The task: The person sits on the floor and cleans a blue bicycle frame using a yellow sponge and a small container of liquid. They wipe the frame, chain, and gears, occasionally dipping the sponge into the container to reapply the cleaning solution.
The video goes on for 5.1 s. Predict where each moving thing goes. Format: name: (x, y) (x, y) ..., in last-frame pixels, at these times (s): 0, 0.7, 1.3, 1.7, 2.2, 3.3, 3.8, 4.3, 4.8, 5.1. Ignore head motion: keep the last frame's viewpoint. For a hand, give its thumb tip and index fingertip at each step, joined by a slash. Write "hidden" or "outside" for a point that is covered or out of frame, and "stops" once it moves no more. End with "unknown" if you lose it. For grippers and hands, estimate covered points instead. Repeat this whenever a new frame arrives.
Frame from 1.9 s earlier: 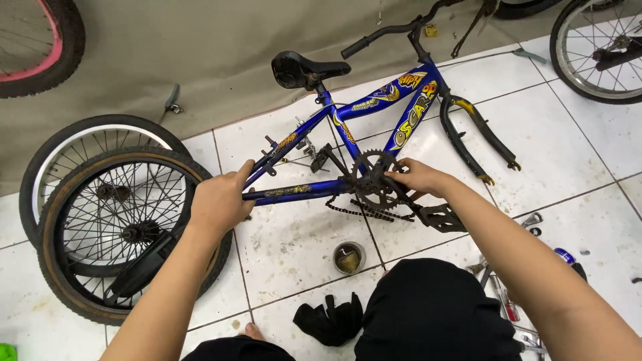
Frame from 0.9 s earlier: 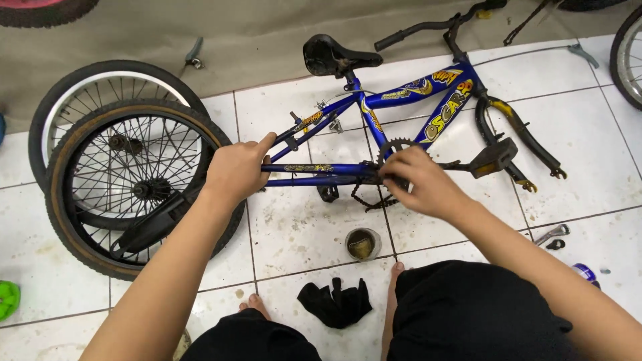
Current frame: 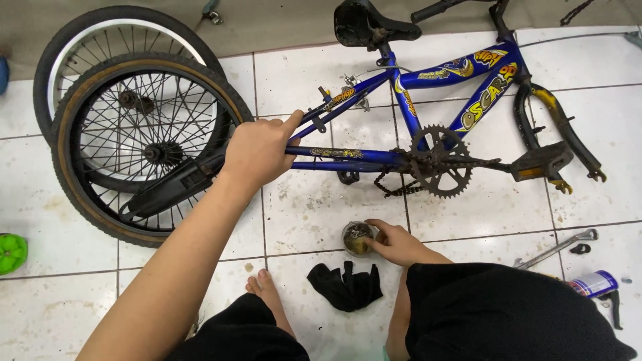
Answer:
blue bicycle frame: (409, 108) (404, 110) (398, 118) (398, 118) (397, 116) (398, 121) (398, 118) stops
black cloth: (345, 287) (349, 274) (350, 284) stops
left hand: (292, 138)/(296, 113) (287, 141)/(294, 116) (280, 149)/(285, 123) (283, 148)/(287, 122) (284, 154)/(288, 128) (285, 156)/(288, 128) (288, 154)/(288, 127) stops
right hand: (368, 239)/(369, 224) (377, 241)/(375, 255) (381, 236)/(379, 235) (382, 244)/(373, 226) (376, 246)/(370, 241) (371, 249)/(370, 246) (374, 241)/(368, 242) (372, 247)/(363, 242) (375, 242)/(364, 240) (370, 247)/(373, 243)

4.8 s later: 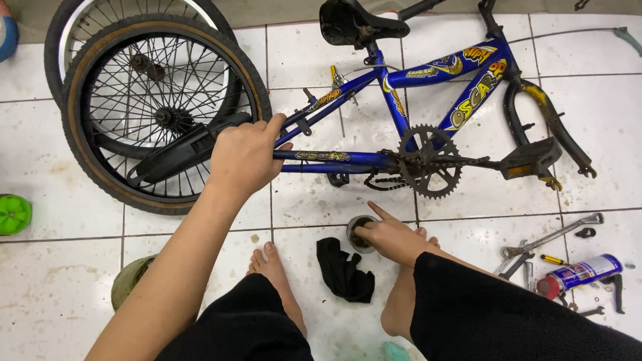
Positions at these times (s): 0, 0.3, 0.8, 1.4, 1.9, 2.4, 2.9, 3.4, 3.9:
blue bicycle frame: (397, 108) (398, 108) (398, 108) (397, 107) (399, 107) (395, 123) stops
yellow sponge: hidden hidden hidden hidden hidden (406, 231) (381, 193) (223, 176) (229, 184)
left hand: (283, 145)/(281, 117) (282, 143)/(280, 116) (283, 146)/(280, 116) (286, 154)/(279, 116) (312, 173)/(282, 120) (312, 139)/(286, 125) (324, 112)/(302, 74) (238, 122)/(224, 91) (260, 116)/(248, 84)
right hand: (370, 235)/(359, 233) (365, 240)/(368, 236) (366, 240)/(368, 241) (368, 239)/(366, 242) (371, 240)/(373, 239) (408, 232)/(402, 208) (379, 190)/(375, 157) (233, 177)/(237, 162) (245, 177)/(245, 171)

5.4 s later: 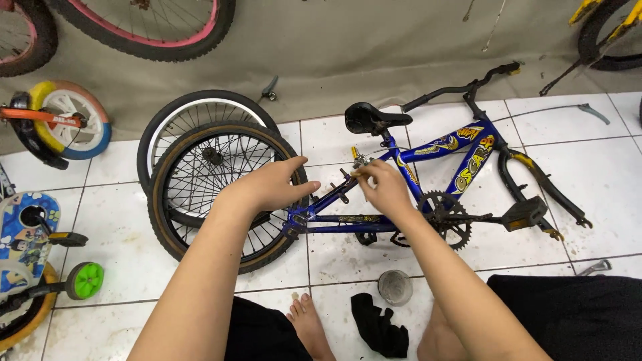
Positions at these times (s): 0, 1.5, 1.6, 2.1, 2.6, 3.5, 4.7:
yellow sponge: (358, 173) (399, 148) (395, 150) (384, 157) (353, 174) hidden (316, 222)
left hand: (313, 184)/(299, 163) (319, 196)/(304, 173) (322, 195)/(307, 172) (329, 193)/(313, 170) (319, 194)/(302, 171) (313, 188)/(297, 165) (322, 190)/(305, 165)
right hand: (360, 180)/(357, 176) (400, 152)/(399, 146) (392, 156)/(394, 147) (384, 163)/(381, 158) (357, 181)/(352, 177) (304, 211)/(299, 210) (324, 226)/(317, 227)

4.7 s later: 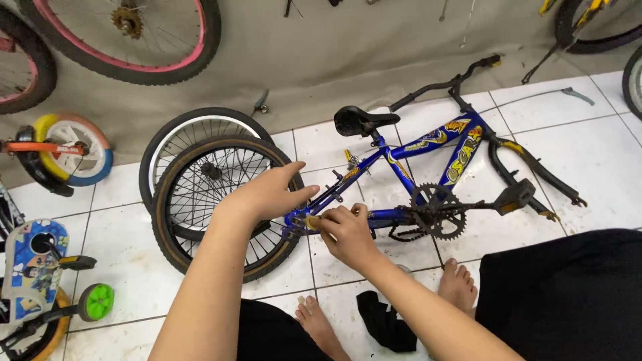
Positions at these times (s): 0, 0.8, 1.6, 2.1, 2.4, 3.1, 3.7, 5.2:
yellow sponge: (313, 223) (363, 213) (402, 210) (392, 213) (383, 212) (361, 210) hidden (388, 169)
left hand: (313, 188)/(296, 167) (318, 197)/(302, 173) (319, 199)/(302, 172) (323, 201)/(306, 173) (322, 200)/(304, 172) (314, 196)/(297, 170) (325, 197)/(309, 171) (326, 203)/(310, 183)
right hand: (321, 226)/(314, 227) (366, 219)/(364, 214) (408, 216)/(402, 214) (398, 216)/(394, 213) (387, 212)/(384, 209) (362, 219)/(362, 212) (305, 226)/(309, 224) (395, 173)/(393, 175)

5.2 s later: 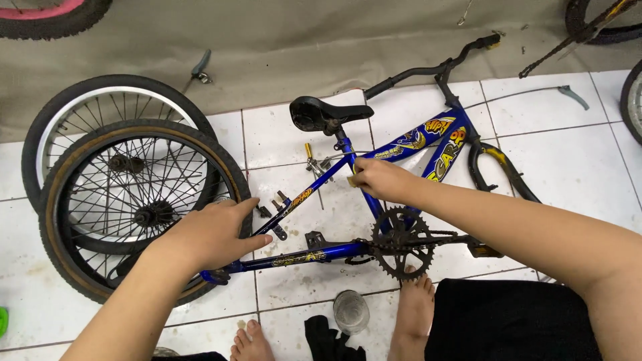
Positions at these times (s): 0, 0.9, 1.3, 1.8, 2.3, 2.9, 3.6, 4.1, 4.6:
yellow sponge: (354, 180) (375, 209) (358, 156) (351, 143) (350, 153) (351, 161) (357, 171) (355, 171) (354, 166)
right hand: (361, 186)/(360, 187) (381, 214)/(378, 210) (364, 161)/(359, 156) (353, 151)/(348, 142) (359, 155)/(353, 154) (357, 167)/(351, 161) (362, 176)/(361, 168) (358, 176)/(359, 170) (359, 172)/(358, 163)

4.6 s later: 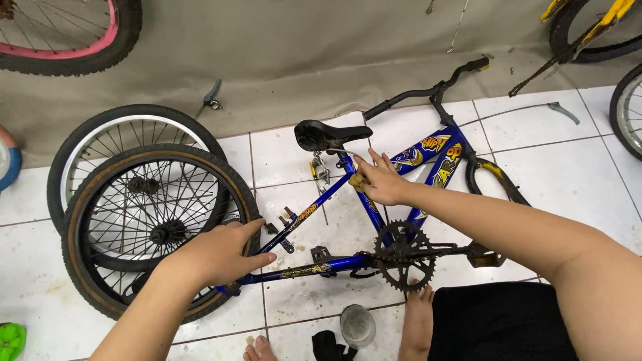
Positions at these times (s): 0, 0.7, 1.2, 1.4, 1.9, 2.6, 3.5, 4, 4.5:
blue bicycle frame: (369, 203) (368, 200) (370, 201) (369, 201) (370, 201) (371, 203) (374, 220) stops
yellow sponge: (357, 180) (355, 157) (356, 180) (355, 175) (353, 172) (350, 169) (292, 222) (304, 212) (297, 229)
left hand: (270, 258)/(257, 225) (267, 256)/(256, 224) (269, 255)/(255, 224) (271, 256)/(256, 225) (269, 256)/(256, 224) (268, 253)/(253, 223) (266, 265)/(246, 227) (250, 297)/(237, 234) (252, 254)/(236, 217)
right hand: (362, 186)/(362, 177) (362, 162)/(362, 154) (362, 185)/(359, 182) (361, 177)/(357, 173) (354, 170)/(349, 171) (354, 175)/(350, 172) (301, 227)/(296, 225) (308, 214)/(309, 212) (307, 232)/(309, 232)

